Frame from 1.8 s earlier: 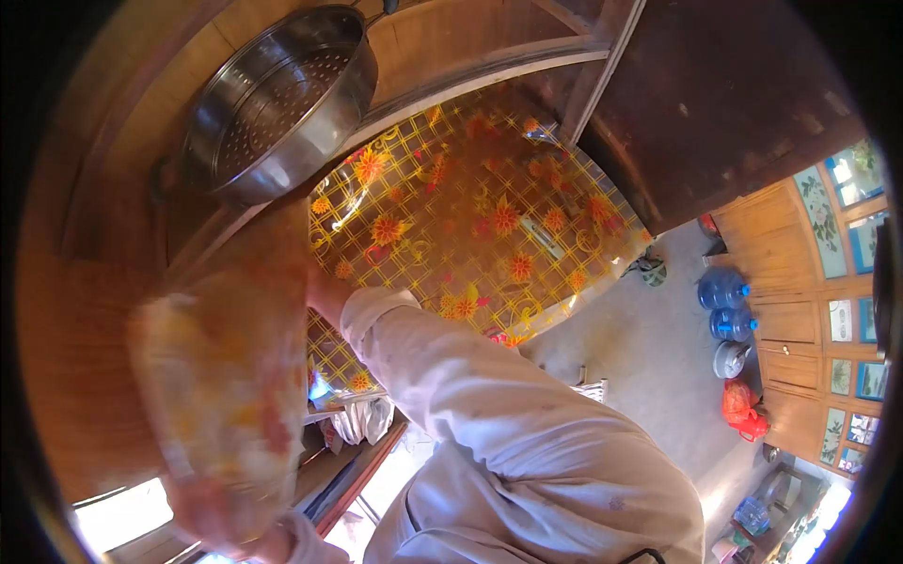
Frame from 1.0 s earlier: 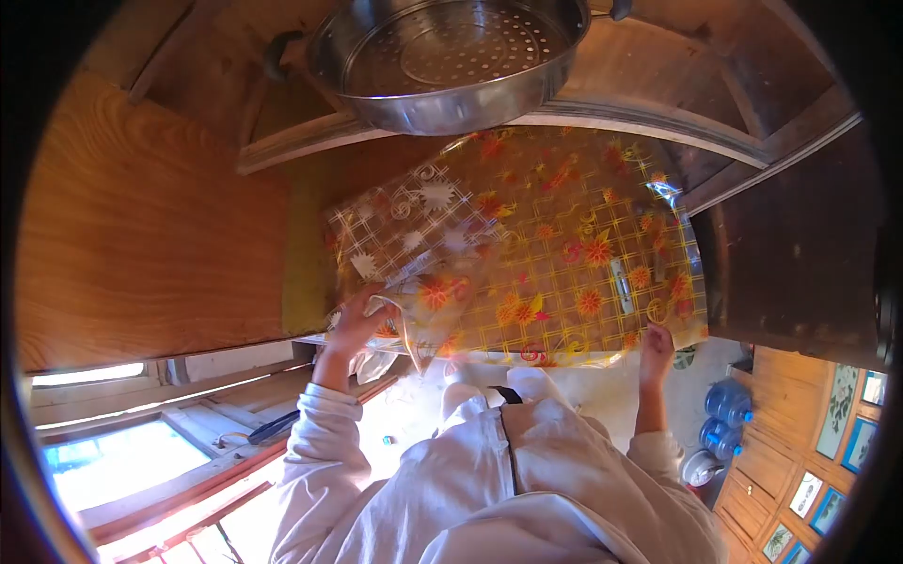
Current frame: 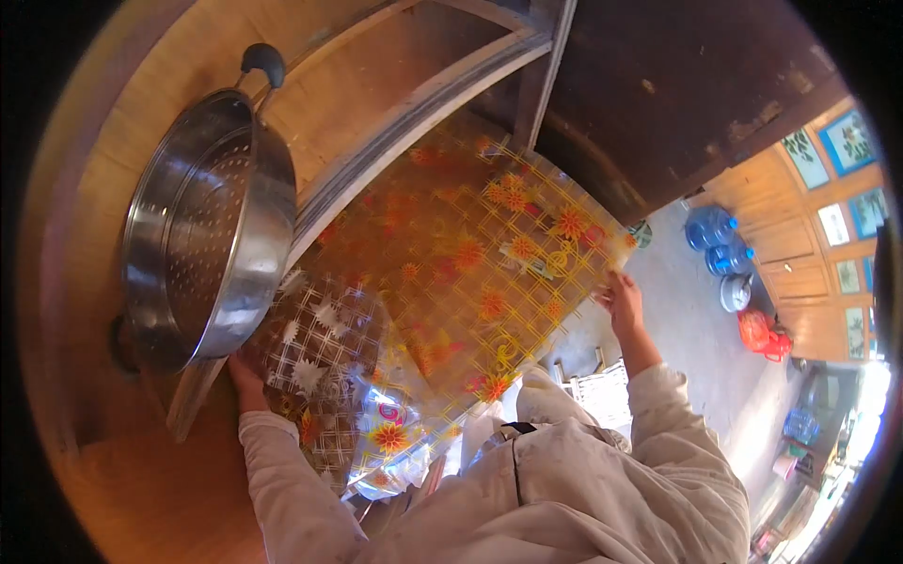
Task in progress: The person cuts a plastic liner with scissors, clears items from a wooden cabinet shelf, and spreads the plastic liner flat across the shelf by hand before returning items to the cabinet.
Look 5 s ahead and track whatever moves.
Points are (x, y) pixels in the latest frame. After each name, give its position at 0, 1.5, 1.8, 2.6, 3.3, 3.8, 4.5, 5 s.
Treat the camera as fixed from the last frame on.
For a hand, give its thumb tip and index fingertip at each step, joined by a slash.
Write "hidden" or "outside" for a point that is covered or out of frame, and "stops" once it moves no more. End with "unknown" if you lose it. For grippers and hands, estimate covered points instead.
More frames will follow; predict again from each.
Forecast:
floral plastic liner: (430, 289) (404, 286) (391, 300) (416, 291) (395, 312) stops
claw hammer with red grip: hidden hidden hidden (660, 357) (427, 531) outside (216, 528) (239, 531)
pale green utility knife: (525, 259) (533, 264) (565, 297) (648, 395) (470, 494) outside (234, 493) hidden
left hand: (230, 345)/(239, 336) (526, 284)/(494, 270) (489, 278)/(487, 269) (543, 234)/(546, 227) (463, 530)/(462, 512) outside (245, 539)/(233, 532) (216, 519)/(213, 516)
right hand: (611, 272)/(606, 274) (547, 275)/(552, 239) (537, 280)/(541, 243) (654, 428)/(653, 406) (501, 534)/(471, 516) (418, 542)/(409, 529) (411, 514)/(409, 500) (410, 514)/(407, 501)

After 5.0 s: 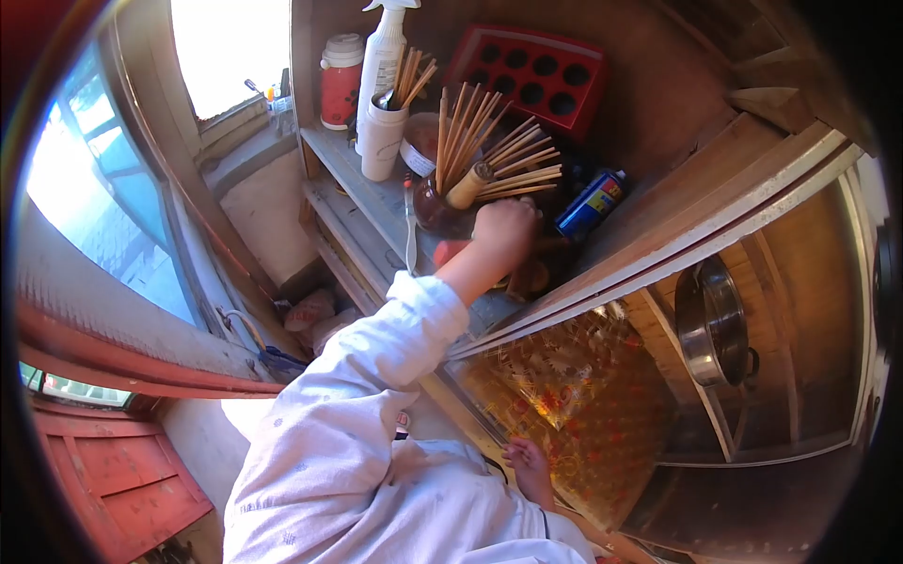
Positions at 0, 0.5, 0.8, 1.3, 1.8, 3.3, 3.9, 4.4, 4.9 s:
floral plastic liner: (578, 402) (578, 402) (578, 402) (600, 416) (583, 421) (586, 417) (600, 419) (595, 425) (596, 427)
left hand: (533, 233)/(522, 221) (526, 250)/(541, 231) (533, 422)/(531, 416) (612, 356)/(607, 346) (538, 386)/(518, 368) (553, 439)/(559, 411) (643, 463)/(642, 460) (675, 416)/(674, 407) (681, 401)/(679, 398)
right hand: (510, 450)/(511, 442) (508, 464)/(512, 456) (533, 476)/(535, 470) (585, 494)/(586, 490) (627, 507)/(626, 511) (645, 484)/(642, 488) (639, 496)/(639, 496) (646, 496)/(650, 492) (641, 508)/(641, 508)

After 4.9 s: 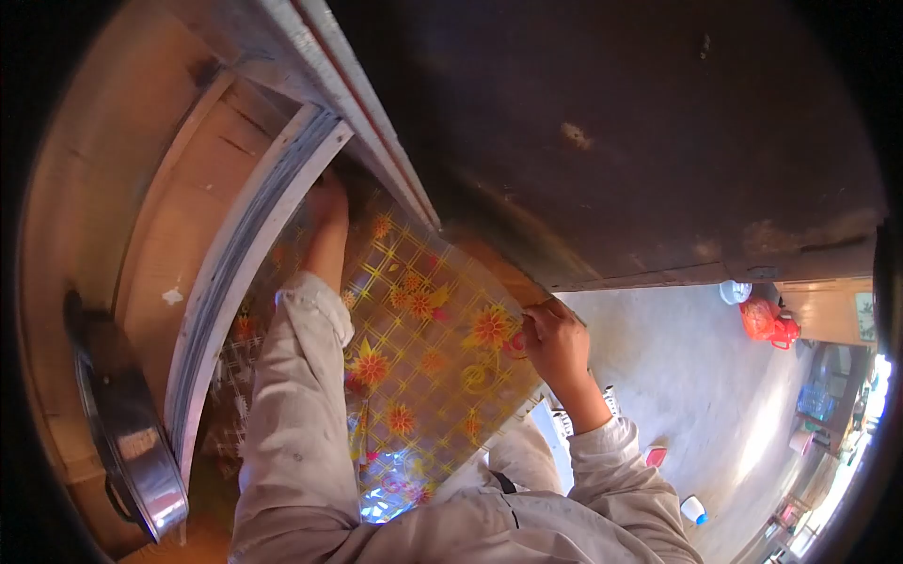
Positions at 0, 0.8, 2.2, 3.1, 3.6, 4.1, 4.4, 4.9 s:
floral plastic liner: (381, 352) (381, 341) (354, 397) (302, 453) (324, 429) (336, 414) (326, 423) (326, 430)
left hand: (323, 164)/(324, 163) (341, 176)/(342, 171) (474, 466)/(455, 437) (274, 500)/(265, 495) (212, 440)/(210, 434) (206, 443)/(203, 439) (202, 467)/(204, 465) (206, 469)/(206, 467)
right hand: (530, 321)/(531, 315) (538, 314)/(541, 311) (569, 330)/(574, 326) (320, 416)/(316, 393) (342, 346)/(354, 339) (274, 269)/(261, 257) (256, 286)/(243, 276) (249, 291)/(251, 279)

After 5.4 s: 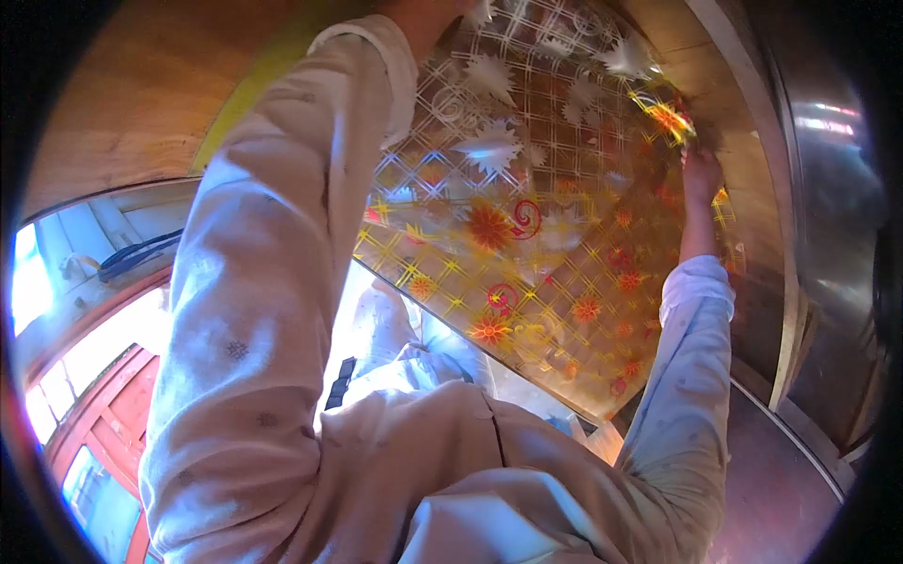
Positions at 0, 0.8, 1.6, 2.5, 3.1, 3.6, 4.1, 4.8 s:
floral plastic liner: (536, 226) (496, 195) (531, 216) (587, 268) (554, 239) (543, 227) (584, 258) (559, 247)
left hand: outside (300, 223)/(275, 209) (263, 185)/(261, 188) (272, 195)/(276, 194) (270, 185)/(268, 186) (265, 181)/(263, 184) (270, 176)/(268, 179) (274, 179)/(272, 187)
right hand: (689, 146)/(688, 151) (657, 170)/(677, 157) (630, 261)/(637, 246) (675, 394)/(676, 390) (667, 394)/(669, 389) (665, 386)/(671, 379) (711, 351)/(727, 336) (722, 396)/(730, 385)

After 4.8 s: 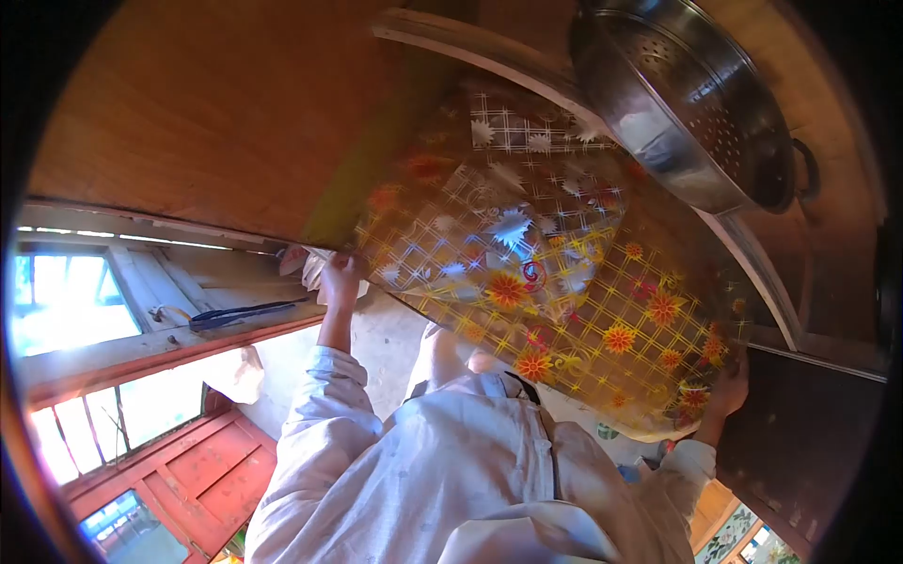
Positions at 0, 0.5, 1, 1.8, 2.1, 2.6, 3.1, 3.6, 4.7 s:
floral plastic liner: (550, 268) (541, 262) (532, 264) (555, 255) (554, 258) (550, 272) (546, 260) (556, 265) (631, 307)
left hand: (354, 254)/(352, 260) (350, 254)/(346, 266) (347, 253)/(344, 266) (452, 133)/(447, 122) (470, 93)/(458, 84) (483, 88)/(467, 79) (495, 136)/(473, 116) (491, 113)/(471, 103) (636, 265)/(644, 228)
right hand: (737, 360)/(744, 349) (725, 355)/(727, 351) (715, 354)/(716, 352) (700, 354)/(702, 351) (703, 358)/(703, 356) (701, 362)/(709, 356) (695, 379)/(700, 376) (686, 382)/(690, 374) (706, 358)/(710, 362)

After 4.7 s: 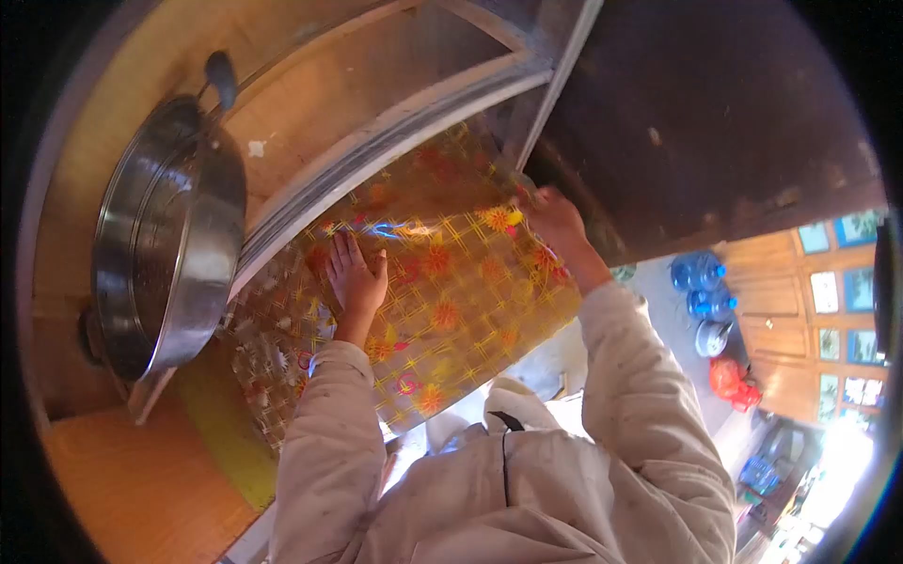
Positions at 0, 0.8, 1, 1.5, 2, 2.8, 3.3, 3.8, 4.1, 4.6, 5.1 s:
floral plastic liner: (409, 289) (396, 289) (397, 295) (408, 289) (406, 284) (417, 266) (443, 277) (459, 276) (456, 267) (436, 277) (377, 319)
left hand: (382, 254)/(348, 232) (384, 254)/(355, 229) (390, 252)/(360, 226) (406, 238)/(375, 211) (408, 234)/(386, 207) (432, 240)/(410, 199) (434, 213)/(409, 178) (486, 203)/(471, 178) (506, 194)/(484, 164) (499, 209)/(479, 175) (376, 426)/(340, 414)
right hand: (515, 208)/(533, 196) (469, 157)/(475, 154) (462, 168)/(457, 151) (450, 168)/(454, 147) (435, 132)/(448, 111) (446, 115)/(448, 100) (575, 300)/(584, 283) (598, 280)/(606, 273) (598, 279)/(603, 269) (525, 272)/(530, 243) (509, 272)/(522, 240)

